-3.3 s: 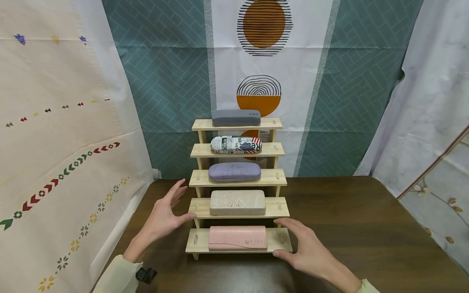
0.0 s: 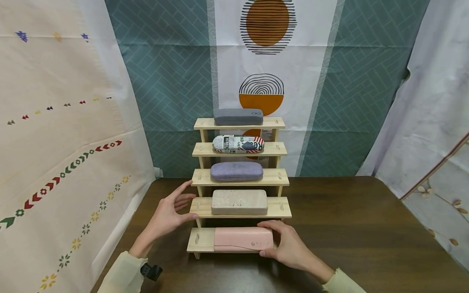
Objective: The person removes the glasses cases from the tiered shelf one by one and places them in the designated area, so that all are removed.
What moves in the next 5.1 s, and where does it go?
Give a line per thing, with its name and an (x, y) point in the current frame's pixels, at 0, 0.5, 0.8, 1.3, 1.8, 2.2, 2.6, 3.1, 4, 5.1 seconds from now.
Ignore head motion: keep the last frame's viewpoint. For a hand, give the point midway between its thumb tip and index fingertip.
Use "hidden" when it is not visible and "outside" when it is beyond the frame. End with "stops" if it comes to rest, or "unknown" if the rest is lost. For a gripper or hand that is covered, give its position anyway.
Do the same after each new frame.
pink glasses case: (243, 239) (245, 242) (247, 241) (256, 240) (277, 231) (301, 222) (325, 208) (335, 198) (334, 193) (324, 191)
right hand: (256, 240) (257, 240) (260, 240) (270, 239) (292, 230) (318, 221) (343, 209) (352, 199) (347, 193) (336, 190)

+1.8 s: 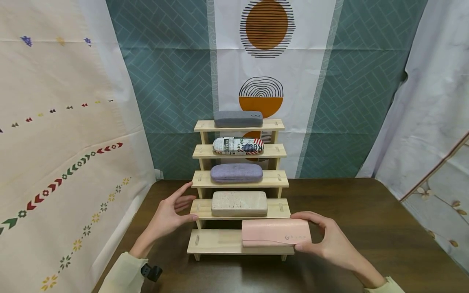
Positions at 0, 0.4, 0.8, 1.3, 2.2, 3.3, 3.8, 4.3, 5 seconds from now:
pink glasses case: (276, 232) (301, 222) (325, 209) (334, 199) (334, 194) (324, 192) (321, 190) (318, 191) (317, 192)
right hand: (291, 231) (317, 222) (342, 211) (351, 200) (346, 195) (335, 191) (332, 190) (329, 191) (327, 195)

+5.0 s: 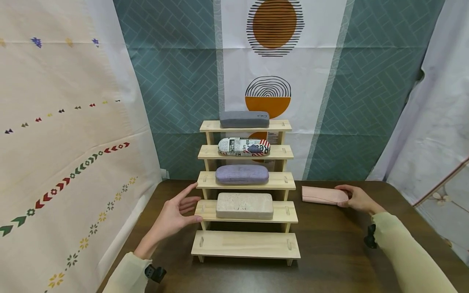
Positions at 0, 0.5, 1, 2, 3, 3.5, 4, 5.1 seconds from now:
right hand: (335, 198) (337, 197) (337, 195) (327, 198) (282, 210) (270, 207) (266, 206) (265, 206)

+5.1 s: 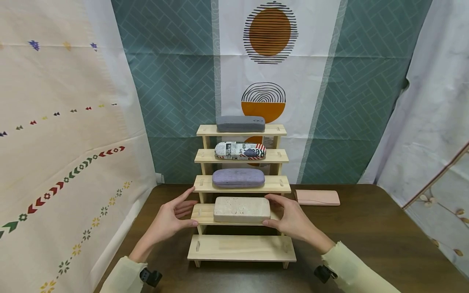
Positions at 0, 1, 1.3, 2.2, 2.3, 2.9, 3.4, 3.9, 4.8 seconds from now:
beige glasses case: (243, 210) (244, 211) (245, 211) (245, 211) (246, 211) (246, 212) (247, 213) (253, 215) (279, 214)
right hand: (262, 209) (259, 210) (259, 209) (256, 211) (256, 211) (256, 211) (257, 211) (264, 213) (291, 213)

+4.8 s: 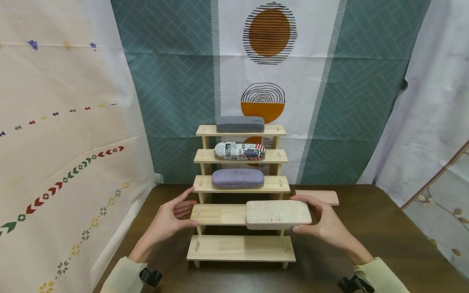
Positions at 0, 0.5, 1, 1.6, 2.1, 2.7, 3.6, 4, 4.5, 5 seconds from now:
beige glasses case: (278, 214) hidden hidden (345, 208) (344, 213) (334, 212) (332, 212) stops
right hand: (291, 213) (316, 209) (340, 204) (349, 204) (345, 210) (339, 211) (336, 210) stops

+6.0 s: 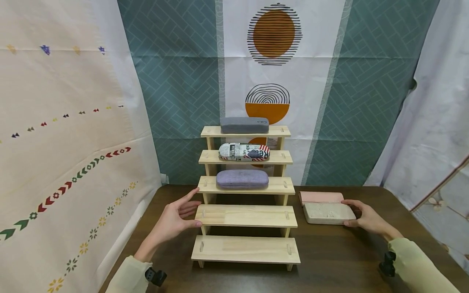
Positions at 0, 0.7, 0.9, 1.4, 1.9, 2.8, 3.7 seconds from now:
right hand: (341, 214) (341, 212) (339, 211) (321, 212) (292, 200) (267, 185) (256, 177)

